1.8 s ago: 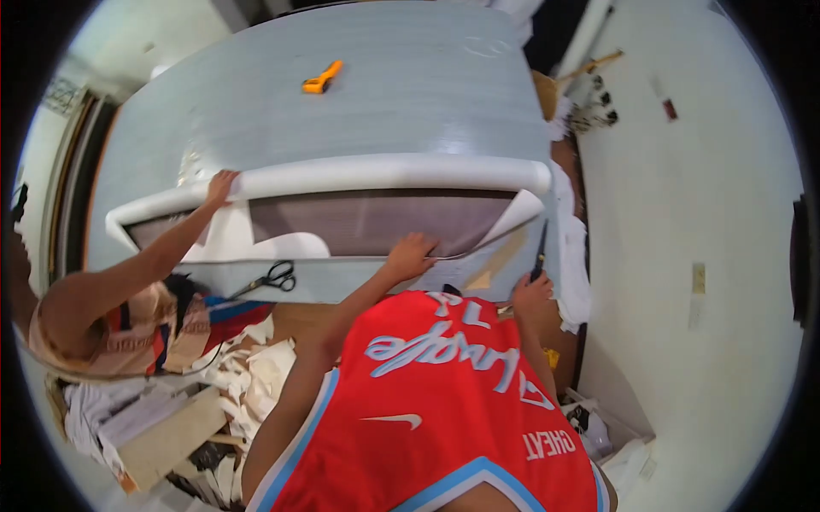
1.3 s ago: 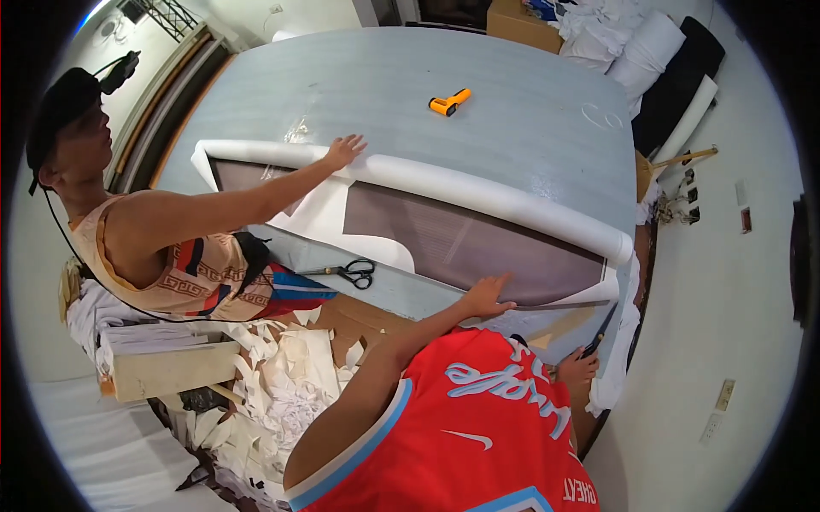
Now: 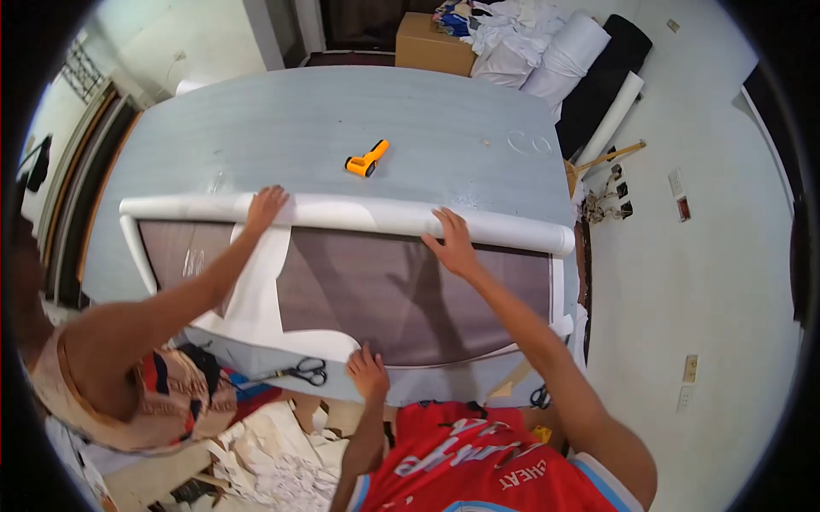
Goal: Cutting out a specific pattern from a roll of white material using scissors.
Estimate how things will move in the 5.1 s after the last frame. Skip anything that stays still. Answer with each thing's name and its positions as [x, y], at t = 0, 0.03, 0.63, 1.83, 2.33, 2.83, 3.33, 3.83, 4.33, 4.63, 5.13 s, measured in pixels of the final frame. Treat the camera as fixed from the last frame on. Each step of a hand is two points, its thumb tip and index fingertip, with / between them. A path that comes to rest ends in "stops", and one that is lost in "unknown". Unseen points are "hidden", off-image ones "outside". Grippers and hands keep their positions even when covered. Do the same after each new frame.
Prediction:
roll of white paper with brown printed pattern: [348, 271] [348, 270] [314, 266] [307, 263] [309, 259] [302, 257] [310, 264] [301, 260] [304, 256] [309, 261] [337, 272]
orange infrared thermometer gun: [366, 160] [366, 160] [367, 163] [329, 229] [316, 217] [309, 204] [311, 195] [314, 188] [319, 178] [325, 175] [325, 175]
left hand: [380, 357]/[367, 346] [380, 357]/[367, 345] [385, 365]/[373, 353] [386, 365]/[371, 354] [393, 367]/[378, 356] [390, 370]/[375, 358] [395, 379]/[380, 367] [390, 386]/[376, 375] [390, 384]/[377, 374] [392, 383]/[379, 374] [387, 374]/[368, 364]
right hand: [433, 247]/[448, 221] [418, 229]/[431, 205] [370, 174]/[364, 157] [336, 246]/[333, 226] [322, 233]/[318, 214] [315, 219]/[313, 199] [315, 207]/[312, 189] [321, 198]/[321, 184] [324, 197]/[324, 171] [363, 235]/[363, 213] [480, 347]/[488, 335]

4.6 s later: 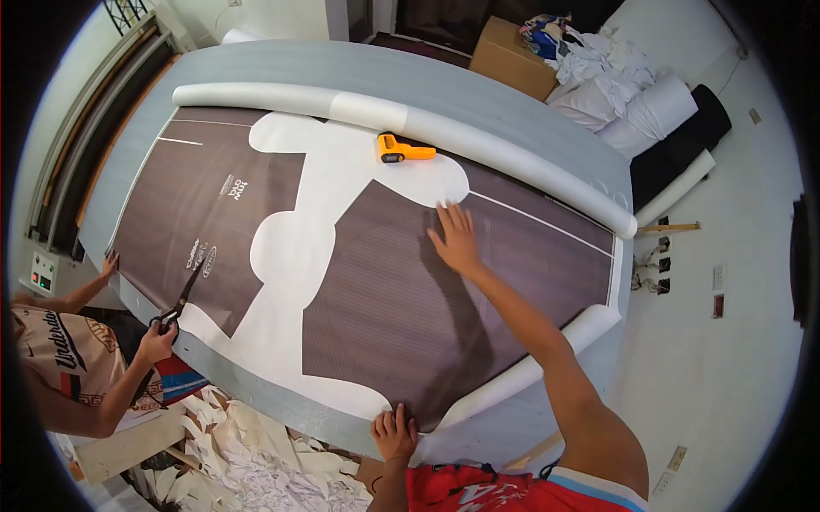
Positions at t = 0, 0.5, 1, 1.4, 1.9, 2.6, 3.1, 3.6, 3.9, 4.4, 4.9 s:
roll of white paper with brown printed pattern: [359, 246] [405, 274] [467, 312] [469, 313] [469, 313] [453, 315] [479, 307] [483, 320] [494, 319] [495, 326] [501, 327]
large black scissors: [551, 468] [551, 468] [551, 468] [551, 468] [565, 453] [565, 447] [560, 456] [550, 462] [551, 460] [556, 457] [562, 455]
left hand: [412, 421]/[400, 407] [412, 410]/[393, 395] [413, 406]/[394, 391] [502, 430]/[500, 421] [539, 437]/[544, 419] [548, 426]/[538, 428] [550, 418]/[545, 420] [555, 425]/[550, 430] [556, 428]/[551, 433] stops
right hand: [433, 234]/[442, 207] [531, 403]/[540, 389] [541, 443]/[551, 438] [545, 457]/[560, 440] [550, 454]/[576, 436] [545, 467]/[560, 457] [546, 474]/[549, 470] [539, 481]/[537, 486] [540, 472]/[537, 476] [545, 472]/[542, 478] [553, 464]/[549, 473]

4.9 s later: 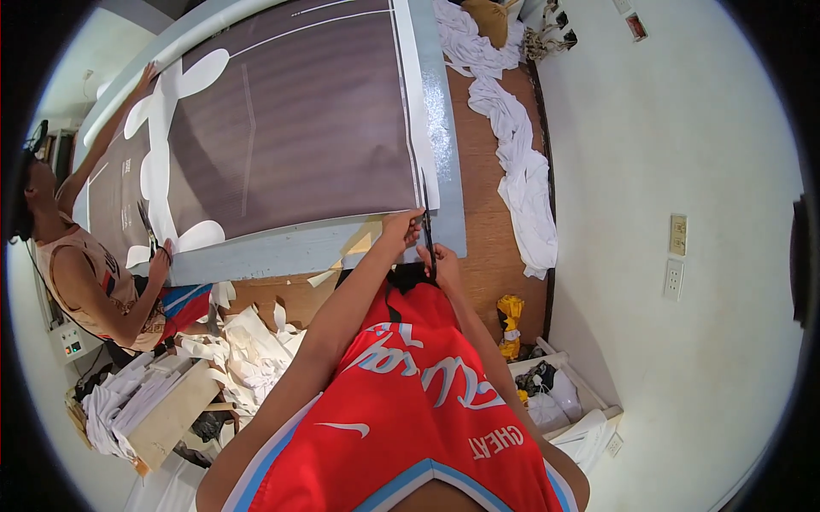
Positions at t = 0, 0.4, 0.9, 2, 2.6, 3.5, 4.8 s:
roll of white paper with brown printed pattern: [241, 131] [239, 128] [235, 126] [235, 127] [232, 118] [238, 99] [234, 98]
large black scissors: [428, 233] [428, 228] [427, 218] [428, 194] [427, 159] [423, 132] [417, 101]
left hand: [422, 208]/[412, 218] [422, 206]/[409, 218] [422, 205]/[414, 215] [420, 210]/[417, 218] [429, 213]/[420, 222] [426, 220]/[417, 230] [428, 223]/[423, 231]
right hand: [418, 247]/[426, 260] [418, 239]/[427, 251] [418, 234]/[425, 248] [419, 207]/[426, 222] [416, 168]/[425, 184] [407, 140]/[420, 158] [405, 112]/[421, 131]

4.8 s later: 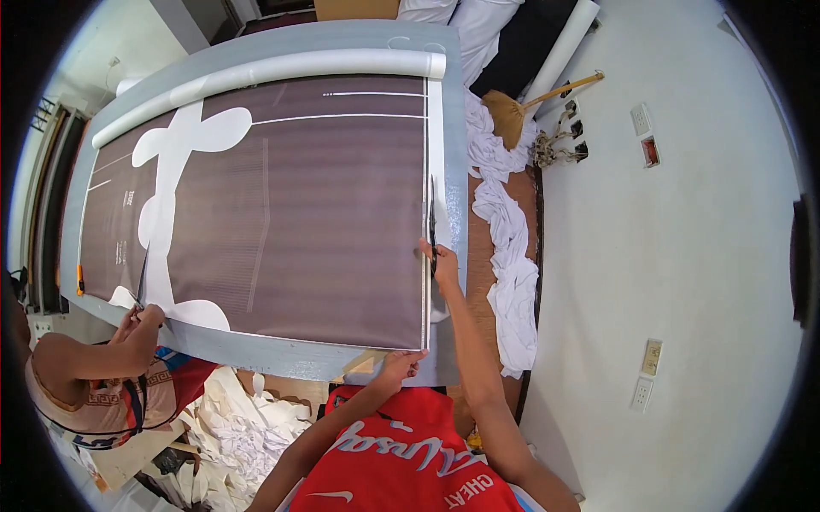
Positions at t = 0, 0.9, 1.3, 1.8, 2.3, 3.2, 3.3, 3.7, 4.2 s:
roll of white paper with brown printed pattern: [252, 195] [253, 196] [254, 198] [256, 198] [255, 195] [259, 190] [258, 190] [235, 199] [219, 216]
large black scissors: [433, 233] [431, 221] [430, 212] [433, 205] [432, 194] [434, 166] [433, 166] [421, 165] [423, 170]
right hand: [419, 241]/[431, 262] [419, 229]/[430, 250] [420, 220]/[433, 240] [423, 212]/[433, 231] [420, 202]/[432, 222] [422, 172]/[434, 188] [422, 171]/[434, 187] [449, 165]/[449, 175] [436, 177]/[430, 178]

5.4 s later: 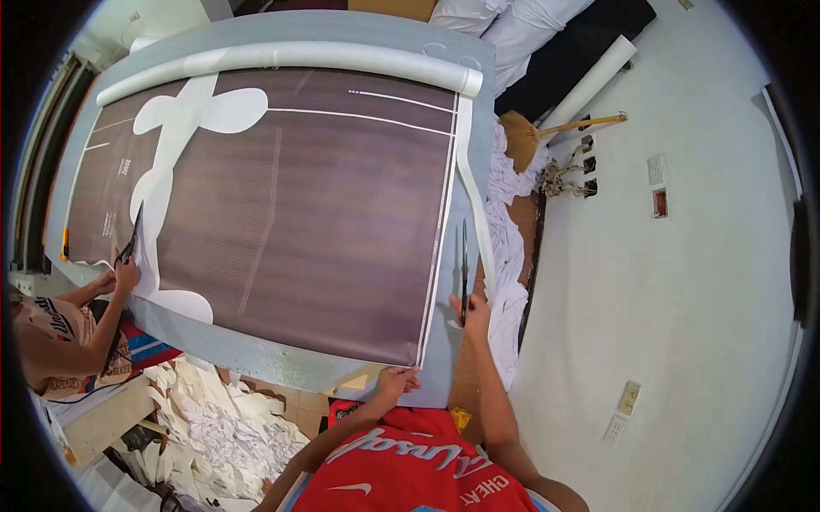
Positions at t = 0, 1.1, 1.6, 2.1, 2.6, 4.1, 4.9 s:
roll of white paper with brown printed pattern: [263, 189] [291, 185] [301, 165] [322, 156] [328, 157] [332, 137] [333, 129]
large black scissors: [464, 282] [551, 252] [532, 199] [502, 156] [480, 158] [474, 154] [455, 145]
left hand: [417, 367]/[416, 375] [391, 351]/[395, 352] [453, 268]/[449, 270] [481, 172]/[472, 161] [442, 159]/[445, 164] [449, 152]/[453, 159] [454, 154]/[458, 156]
right hand: [453, 298]/[461, 312] [545, 281]/[549, 280] [542, 224]/[534, 221] [516, 164]/[520, 174] [505, 169]/[512, 171] [493, 165]/[498, 164] [471, 155]/[474, 158]

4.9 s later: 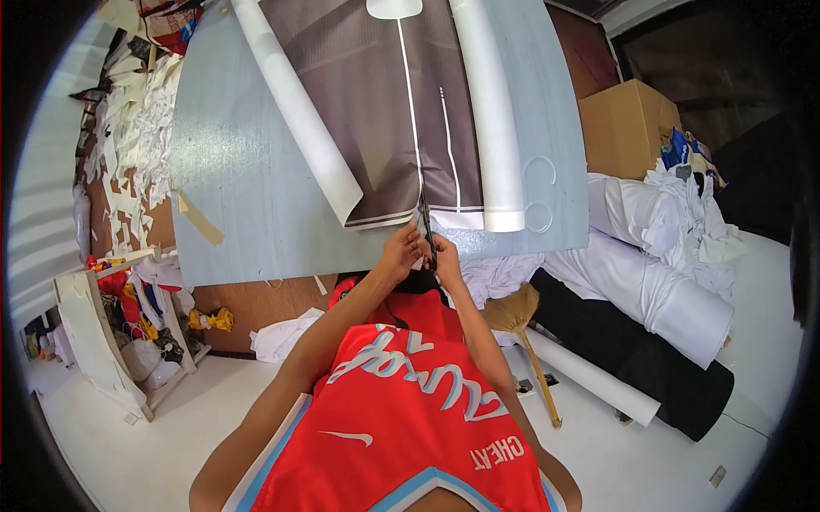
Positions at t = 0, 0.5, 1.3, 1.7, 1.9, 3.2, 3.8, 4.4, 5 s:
roll of white paper with brown printed pattern: [382, 87] [378, 88] [379, 88] [377, 86] [374, 85] [370, 58] [363, 47] stops
large black scissors: [425, 220] [425, 223] [424, 202] [422, 187] [419, 179] [410, 109] [408, 66] [407, 48] [405, 49]
left hand: [412, 222]/[415, 228] [399, 209]/[409, 209] [411, 216]/[413, 225] [411, 218]/[410, 230] [412, 220]/[411, 231] [413, 231]/[412, 245] [415, 239]/[417, 251] [418, 244]/[421, 253] [415, 246]/[419, 256]
right hand: [418, 240]/[419, 246] [417, 242]/[417, 246] [415, 225]/[422, 235] [412, 205]/[416, 218] [409, 197]/[421, 214] [400, 118]/[413, 138] [398, 68]/[410, 88] [401, 53]/[414, 72] [400, 54]/[412, 70]

